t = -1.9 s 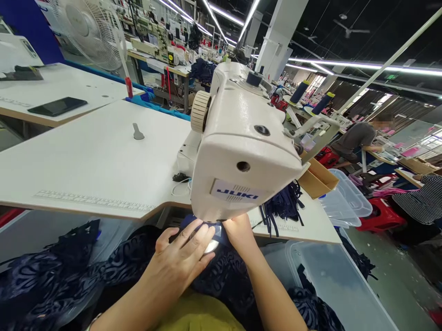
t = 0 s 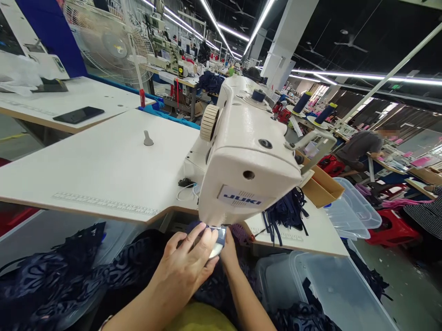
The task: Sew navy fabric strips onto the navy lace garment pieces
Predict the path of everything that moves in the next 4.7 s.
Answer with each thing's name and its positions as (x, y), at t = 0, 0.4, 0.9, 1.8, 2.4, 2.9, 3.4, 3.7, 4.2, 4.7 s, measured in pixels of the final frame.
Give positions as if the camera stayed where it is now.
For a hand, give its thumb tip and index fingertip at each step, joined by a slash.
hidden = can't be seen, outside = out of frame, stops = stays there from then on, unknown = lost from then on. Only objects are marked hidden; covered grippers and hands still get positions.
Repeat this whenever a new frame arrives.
navy lace bra garment: (213, 274) (207, 286) (215, 284) (223, 277) (217, 274) (211, 270) (221, 269) (220, 266) stops
left hand: (214, 255)/(222, 241) (193, 271)/(207, 268) (174, 281)/(183, 265) unknown
right hand: (218, 231)/(214, 228) (192, 280)/(194, 276) (232, 273)/(244, 286) (222, 249)/(226, 261) unknown

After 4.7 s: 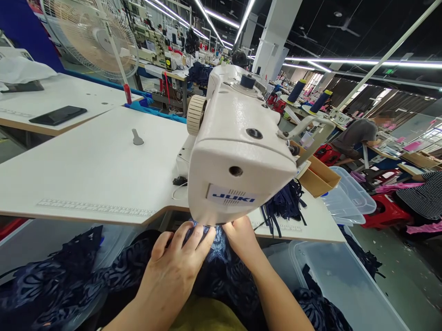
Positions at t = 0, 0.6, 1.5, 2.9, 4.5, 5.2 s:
navy lace bra garment: (218, 262) (215, 264) (213, 266) (217, 263) (223, 259) (216, 271)
left hand: (196, 246)/(213, 231) (191, 248)/(209, 231) (195, 261)/(215, 242) (200, 256)/(215, 239) (208, 267)/(216, 236) unknown
right hand: (226, 217)/(220, 218) (223, 216)/(216, 215) (224, 225)/(223, 223) (226, 220)/(225, 225) (238, 234)/(237, 247) (262, 196)/(264, 196)

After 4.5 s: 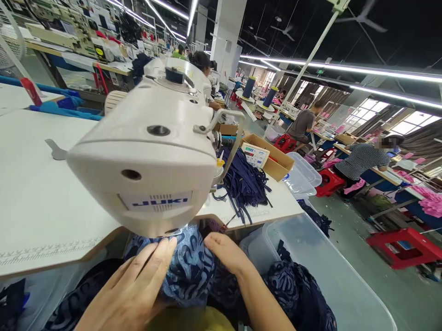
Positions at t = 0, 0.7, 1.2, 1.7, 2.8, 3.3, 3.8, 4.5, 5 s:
navy lace bra garment: (188, 268) (180, 284) (173, 297) (159, 302) (159, 297) (160, 299) (166, 296) (177, 287) (182, 283)
navy fabric strap: hidden (224, 193) (212, 228) (197, 228) (199, 222) (196, 224) (187, 231) hidden hidden
right hand: (206, 236)/(209, 249) (229, 192)/(231, 192) (208, 222)/(209, 227) (203, 211)/(202, 204) (183, 236)/(186, 227) (182, 236)/(184, 228) (186, 226)/(185, 218) (177, 217)/(175, 213) (181, 216)/(175, 218)

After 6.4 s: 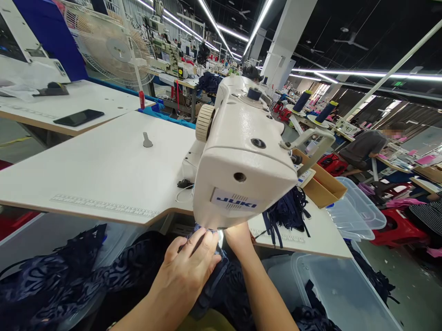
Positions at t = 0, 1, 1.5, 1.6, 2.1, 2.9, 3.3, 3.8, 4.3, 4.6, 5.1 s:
navy lace bra garment: (220, 280) (221, 268) (220, 271) (220, 275) (209, 291) (216, 269) (219, 268) (220, 267) (228, 268) (214, 263) (216, 274)
left hand: (217, 252)/(222, 237) (207, 254)/(219, 239) (209, 259)/(221, 242) (209, 256)/(226, 240) (202, 267)/(193, 288) (210, 257)/(220, 242) (209, 257)/(219, 240) (203, 254)/(215, 239) (232, 282)/(221, 240) (179, 258)/(197, 234) (193, 263)/(216, 249)
right hand: (221, 216)/(213, 217) (222, 212)/(215, 212) (221, 253)/(219, 259) (223, 254)/(217, 257) (212, 251)/(209, 254) (225, 232)/(225, 231) (226, 229)/(226, 229) (236, 237)/(235, 239) (259, 249)/(264, 264) (253, 243)/(253, 240) (228, 239)/(222, 228)

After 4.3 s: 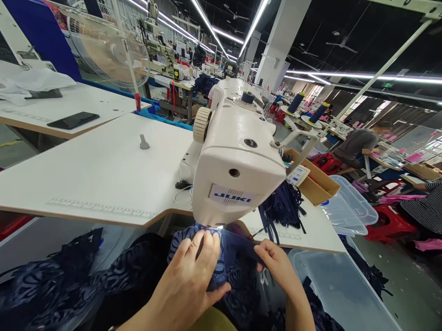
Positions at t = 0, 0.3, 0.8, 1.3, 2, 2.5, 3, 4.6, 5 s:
navy lace bra garment: (227, 265) (214, 260) (215, 270) (216, 273) (214, 272) (211, 269) (209, 254) (227, 280) (244, 267)
left hand: (231, 277)/(220, 237) (179, 255)/(196, 232) (193, 260)/(215, 246) (188, 256)/(213, 241) (187, 253)/(212, 239) (187, 258)/(209, 241) (182, 239)/(187, 215) unknown
right hand: (257, 246)/(262, 260) (250, 240)/(251, 237) (227, 237)/(220, 226) (223, 229)/(215, 233) (224, 227)/(217, 234) (223, 229)/(216, 235) (224, 228)/(223, 222) (317, 239)/(314, 237) (281, 234)/(277, 236)

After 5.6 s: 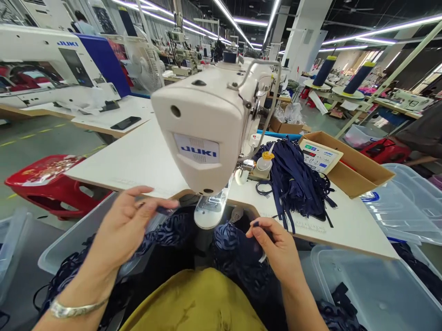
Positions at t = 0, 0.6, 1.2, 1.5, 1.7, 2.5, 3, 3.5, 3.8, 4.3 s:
navy lace bra garment: (235, 253) (197, 265) (196, 253) (198, 253) (199, 251) (214, 250) (207, 250) (205, 245) (202, 243) (200, 240)
navy fabric strap: (157, 208) (191, 235) (195, 228) (203, 229) (203, 228) (210, 241) (187, 224) (195, 247) (207, 247) (213, 247)
left hand: (156, 197)/(154, 195) (189, 235)/(192, 244) (196, 232)/(198, 235) (189, 238)/(203, 232) (186, 239)/(203, 231) (203, 250)/(209, 242) (188, 241)/(193, 233) (204, 250)/(200, 256) (206, 254)/(204, 260) (200, 254)/(206, 250)
right hand: (253, 229)/(250, 228) (203, 241)/(199, 236) (210, 233)/(206, 227) (210, 232)/(205, 229) (211, 235)/(204, 225) (219, 237)/(218, 227) (212, 244)/(209, 248) (209, 247)/(204, 241) (210, 245)/(204, 247) (205, 254)/(211, 259)

